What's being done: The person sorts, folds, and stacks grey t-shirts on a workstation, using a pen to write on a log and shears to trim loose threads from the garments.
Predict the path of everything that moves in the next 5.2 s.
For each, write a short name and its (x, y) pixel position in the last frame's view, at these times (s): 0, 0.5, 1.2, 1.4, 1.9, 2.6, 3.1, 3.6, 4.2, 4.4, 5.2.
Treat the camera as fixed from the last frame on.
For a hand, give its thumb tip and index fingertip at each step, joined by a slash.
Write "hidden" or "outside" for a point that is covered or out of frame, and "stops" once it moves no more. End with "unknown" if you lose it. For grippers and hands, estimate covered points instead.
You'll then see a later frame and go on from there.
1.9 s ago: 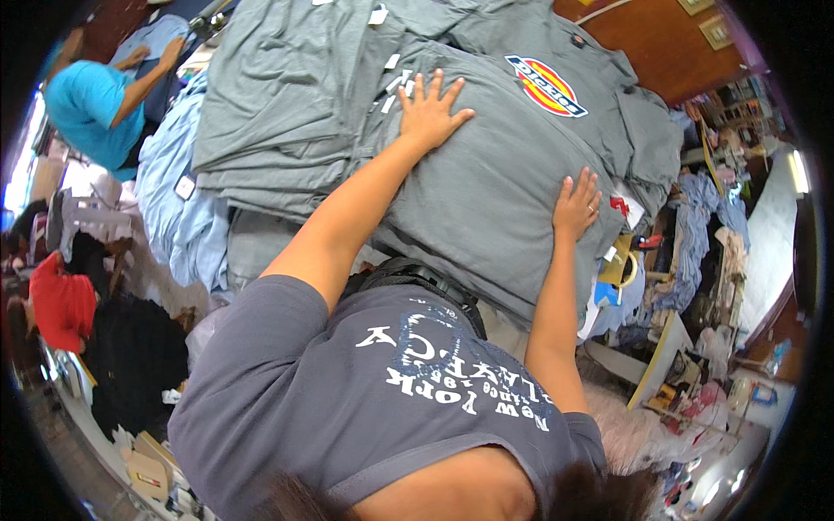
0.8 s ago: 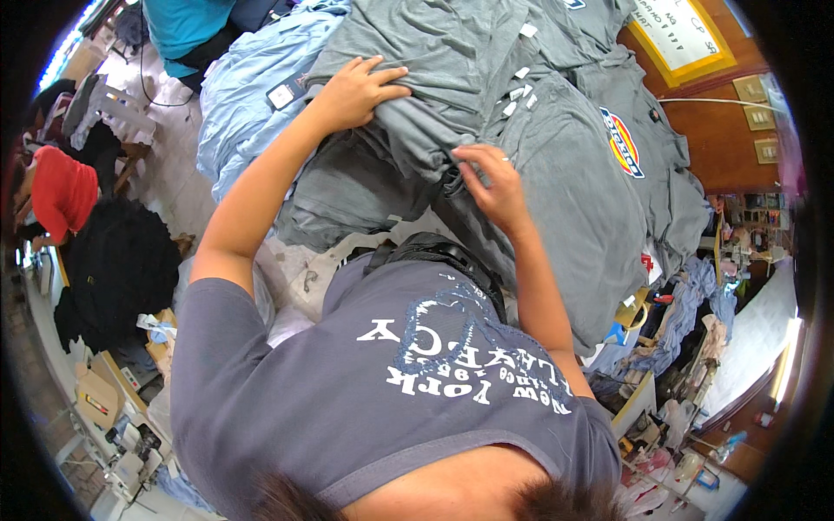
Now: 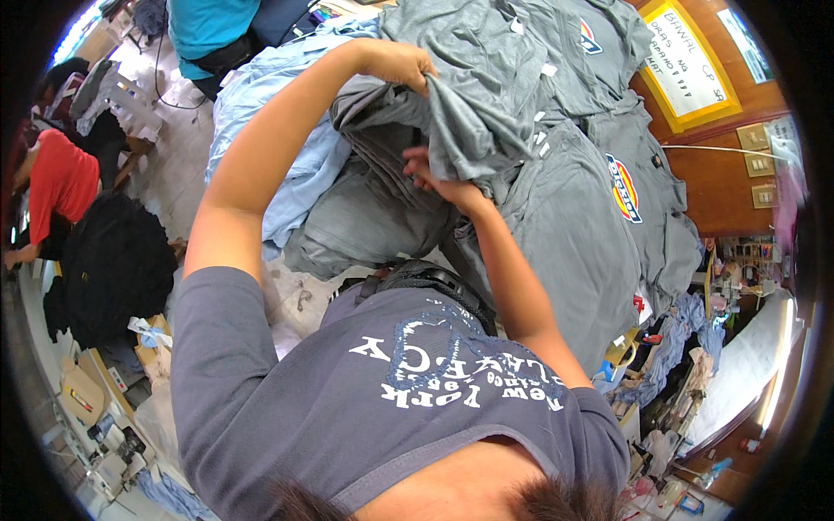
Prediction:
bundle of grey t-shirts: (463, 91) (461, 89) (490, 74) (480, 84) (604, 142) (722, 375) (569, 253) (601, 280) (529, 300) stops
grey t-shirt: hidden hidden hidden hidden hidden hidden hidden (580, 259) (567, 247) (573, 261) (597, 280)
left hand: (425, 95)/(439, 92) (406, 96)/(442, 92) (442, 67)/(465, 48) (464, 101)/(505, 87) (629, 308)/(657, 282) (685, 453)/(713, 443) (437, 223)/(427, 197) (537, 128)/(557, 118) (560, 142)/(558, 123) (553, 144)/(556, 116) (466, 191)/(463, 183)
right hand: (416, 169)/(407, 158) (417, 185)/(416, 159) (467, 124)/(466, 105) (511, 105)/(499, 91) (560, 236)/(555, 216) (604, 385)/(620, 366) (534, 240)/(553, 217) (649, 304)/(655, 292) (624, 271)/(642, 270) (616, 317)/(626, 311) (635, 394)/(637, 391)

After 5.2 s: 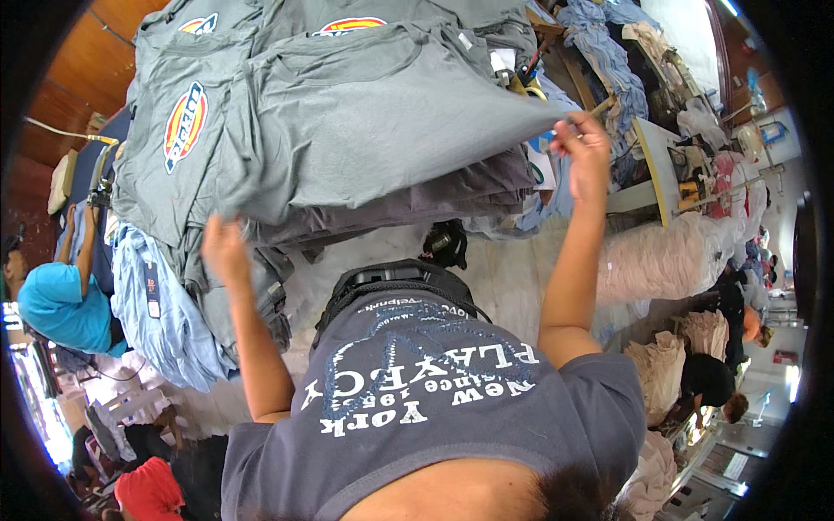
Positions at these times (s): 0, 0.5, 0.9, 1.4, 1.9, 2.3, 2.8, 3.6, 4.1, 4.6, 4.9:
grey t-shirt: (371, 117) (336, 151) (353, 116) (343, 130) (356, 133) (368, 138) (355, 140) (345, 121) (334, 123) stops
blue-handled scissors: hidden hidden hidden hidden hidden hidden (558, 186) (347, 179) (324, 186) (321, 185) (313, 186)
left hand: (228, 223)/(226, 220) (75, 126)/(86, 111) (218, 78)/(216, 67) (222, 224)/(220, 201) (200, 227)/(195, 215) (242, 225)/(235, 222) (277, 215)/(270, 218) (281, 198)/(275, 199) (283, 203)/(277, 200) (278, 203)/(276, 200) (273, 204)/(269, 200)
right hand: (559, 122)/(561, 117) outside (501, 40)/(506, 21) (511, 183)/(514, 172) (520, 192)/(520, 187) (533, 184)/(533, 169) (569, 199)/(568, 177) (378, 202)/(363, 171) (351, 203)/(338, 172) (347, 203)/(333, 173) (338, 204)/(325, 171)

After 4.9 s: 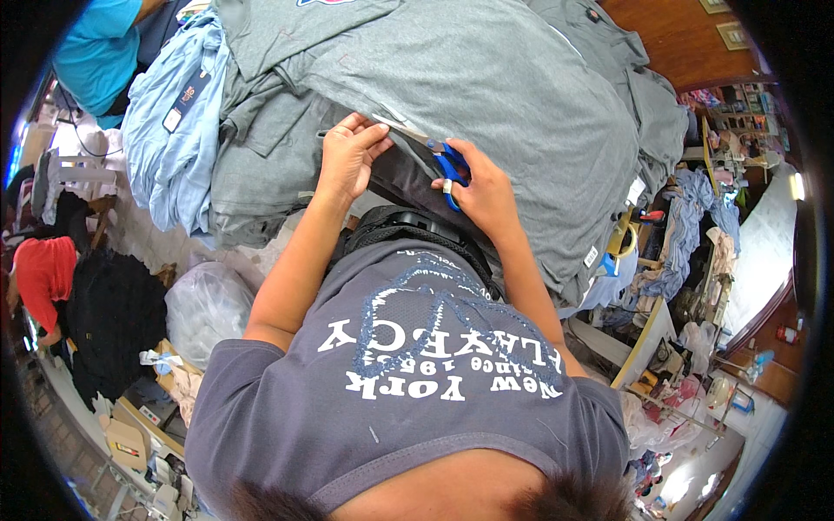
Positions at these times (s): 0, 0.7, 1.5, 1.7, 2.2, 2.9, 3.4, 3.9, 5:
grey t-shirt: (493, 104) (488, 97) (484, 91) (480, 91) (480, 89) (483, 89) (491, 133) (513, 151) (549, 113)
blue-handled scissors: (434, 146) (426, 133) (418, 130) (410, 126) (413, 132) (418, 126) (628, 254) (579, 279) (529, 197)
left hand: (385, 125)/(383, 117) (380, 117)/(376, 108) (368, 113)/(365, 106) (368, 113)/(365, 106) (358, 109)/(357, 100) (358, 108)/(355, 101) (375, 126)/(372, 127) (353, 104)/(355, 96) (488, 113)/(484, 110)
right hand: (440, 180)/(455, 144) (431, 171)/(446, 134) (423, 170)/(438, 131) (415, 165)/(429, 126) (417, 170)/(431, 131) (423, 162)/(439, 128) (602, 261)/(623, 256) (558, 285)/(577, 281) (514, 230)/(535, 206)

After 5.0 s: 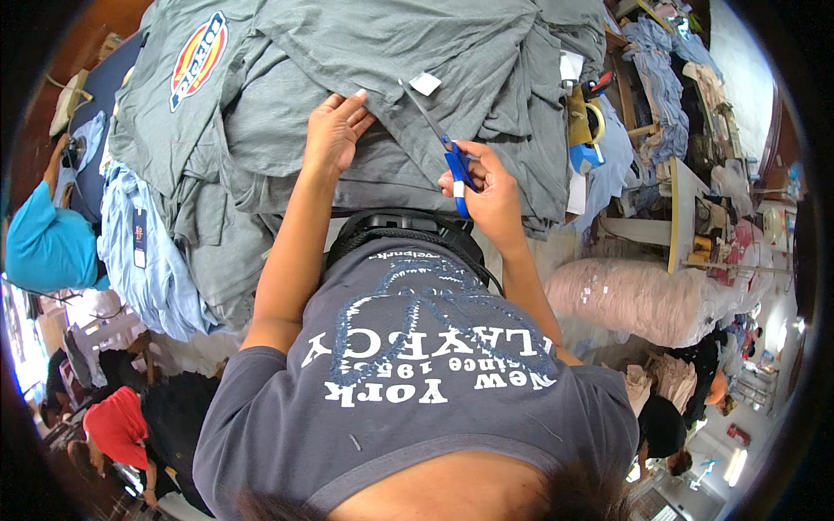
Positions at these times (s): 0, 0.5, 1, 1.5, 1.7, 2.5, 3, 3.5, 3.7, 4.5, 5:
grey t-shirt: (424, 52) (406, 43) (398, 40) (401, 39) (398, 39) (398, 38) (397, 38) (399, 42) (405, 45) (395, 71) (398, 68)
blue-handled scissors: (447, 143) (429, 135) (424, 129) (414, 115) (422, 123) (402, 105) (392, 97) (411, 102) (385, 104) (589, 125) (608, 174)
left hand: (363, 93)/(361, 92) (373, 107)/(361, 98) (377, 103)/(367, 92) (374, 100)/(366, 87) (367, 94)/(362, 82) (358, 90)/(353, 75) (359, 91)/(354, 78) (356, 95)/(354, 79) (334, 120)/(332, 96) (246, 118)/(232, 132) (252, 156)/(238, 125)
right hand: (451, 183)/(459, 148) (435, 172)/(453, 138) (427, 166)/(444, 133) (415, 156)/(436, 119) (421, 165)/(442, 130) (405, 146)/(425, 109) (395, 137)/(416, 98) (391, 150)/(424, 105) (393, 129)/(406, 95) (575, 139)/(592, 130) (596, 180)/(612, 171)

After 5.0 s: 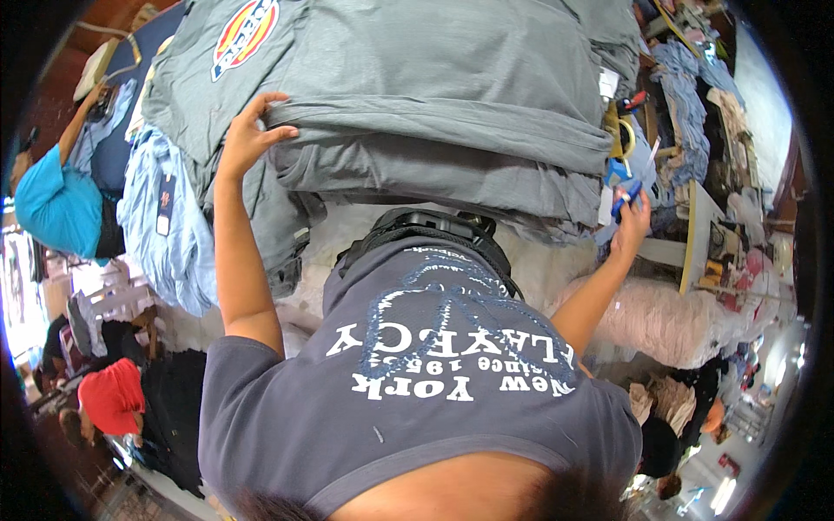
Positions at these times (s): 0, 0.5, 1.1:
blue-handled scissors: (633, 189) (632, 169) (563, 107)
left hand: (297, 132)/(285, 100) (328, 123)/(324, 99) (403, 162)/(410, 141)
right hand: (622, 193)/(637, 187) (614, 170)/(635, 163) (555, 131)/(571, 116)

